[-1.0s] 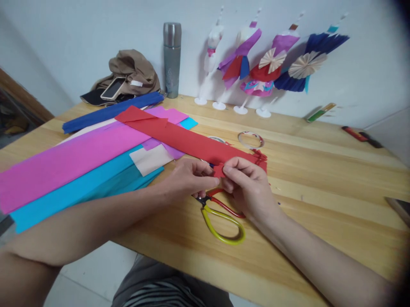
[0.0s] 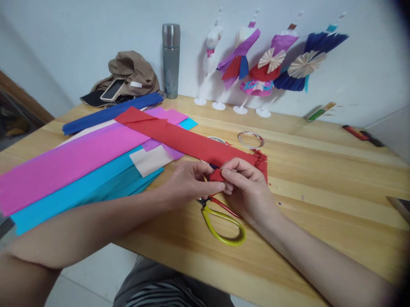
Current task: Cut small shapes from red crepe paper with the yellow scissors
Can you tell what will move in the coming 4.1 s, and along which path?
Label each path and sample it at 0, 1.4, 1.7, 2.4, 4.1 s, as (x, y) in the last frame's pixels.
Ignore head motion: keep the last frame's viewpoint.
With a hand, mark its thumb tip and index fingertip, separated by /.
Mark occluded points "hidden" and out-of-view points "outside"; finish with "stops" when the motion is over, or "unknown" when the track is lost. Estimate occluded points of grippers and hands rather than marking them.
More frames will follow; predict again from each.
scissors with yellow and red handles: (211, 207) (209, 208) (226, 195) (248, 184) hidden
small red crepe paper piece: (217, 176) (208, 166) (201, 151) (213, 163) (213, 163)
left hand: (226, 186)/(217, 189) (214, 168)/(208, 178) (208, 153)/(202, 163) (213, 170)/(206, 179) (221, 163)/(217, 175)
right hand: (220, 170)/(228, 175) (225, 217)/(207, 205) (232, 201)/(227, 192) (238, 202)/(230, 179) unknown

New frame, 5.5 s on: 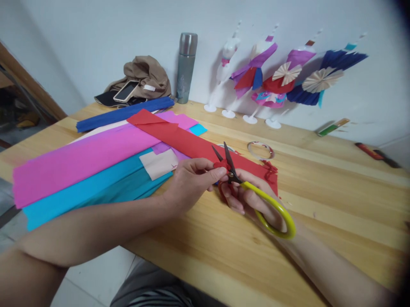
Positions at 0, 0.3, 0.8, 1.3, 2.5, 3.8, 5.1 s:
scissors with yellow and red handles: (245, 185) (247, 183) (252, 180) (257, 177) (254, 180) (257, 190) (248, 196)
small red crepe paper piece: (222, 169) (223, 168) (229, 184) (233, 182) (230, 180) (229, 174) (228, 176)
left hand: (235, 170)/(221, 183) (232, 167)/(219, 181) (234, 190)/(219, 195) (239, 189)/(221, 196) (235, 185)/(226, 188) (229, 175)/(223, 181) (230, 176)/(223, 183)
right hand: (241, 193)/(223, 181) (250, 190)/(225, 181) unknown

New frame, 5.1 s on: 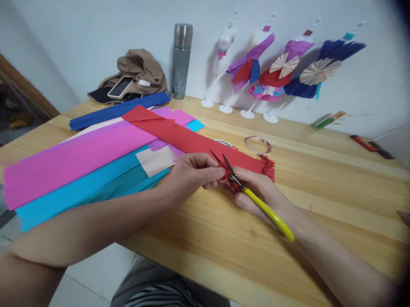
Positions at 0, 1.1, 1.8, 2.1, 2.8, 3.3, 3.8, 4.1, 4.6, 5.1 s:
right hand: (230, 194)/(227, 193) (227, 192)/(214, 186) (228, 191)/(220, 188) (231, 192)/(219, 187) (225, 190)/(220, 189) (229, 192)/(220, 188) (226, 190)/(220, 189) (224, 191)/(219, 189) (230, 190)/(220, 187) (228, 188)/(215, 187)

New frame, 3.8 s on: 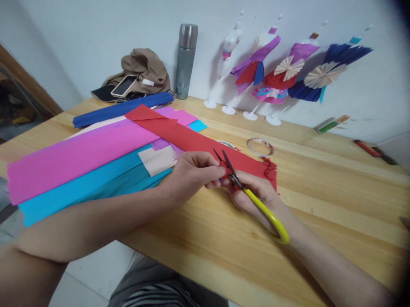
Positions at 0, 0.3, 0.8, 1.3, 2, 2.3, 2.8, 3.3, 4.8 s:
right hand: (228, 191)/(222, 189) (227, 191)/(221, 190) (233, 190)/(222, 188) (231, 189)/(218, 188) (232, 190)/(219, 190) (231, 189)/(220, 191) (233, 189)/(220, 191) (232, 189)/(222, 192) (241, 190)/(232, 196)

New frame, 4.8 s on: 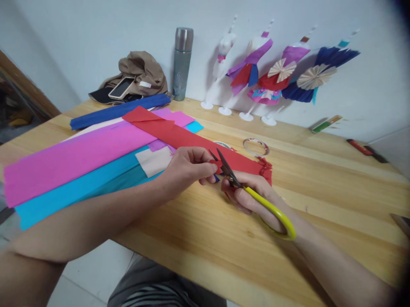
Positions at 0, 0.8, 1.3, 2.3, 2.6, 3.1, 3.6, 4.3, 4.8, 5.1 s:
scissors with yellow and red handles: (245, 188) (247, 188) (248, 187) (248, 188) (248, 189) (246, 190) (246, 189) (257, 180) (251, 189) (248, 191)
right hand: (234, 190)/(227, 196) (233, 189)/(228, 197) (235, 189)/(228, 196) (233, 190)/(237, 202) (232, 190)/(229, 202) (228, 191)/(232, 203) (228, 190)/(230, 203) (246, 181)/(233, 181) (232, 197)/(230, 192) (229, 199)/(229, 197)

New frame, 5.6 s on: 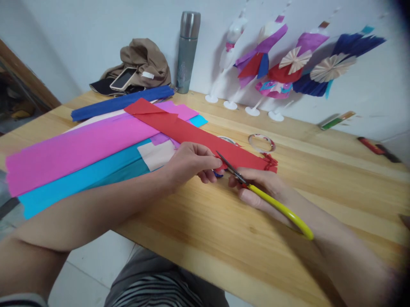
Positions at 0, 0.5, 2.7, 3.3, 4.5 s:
scissors with yellow and red handles: (251, 187) (249, 186) hidden (260, 173) (254, 173)
small red crepe paper piece: (221, 165) (219, 166) (228, 180) (228, 172) (228, 180)
left hand: (223, 164)/(221, 170) (221, 163)/(219, 168) (231, 182)/(223, 186) (238, 180)/(229, 183) (233, 177)/(223, 179)

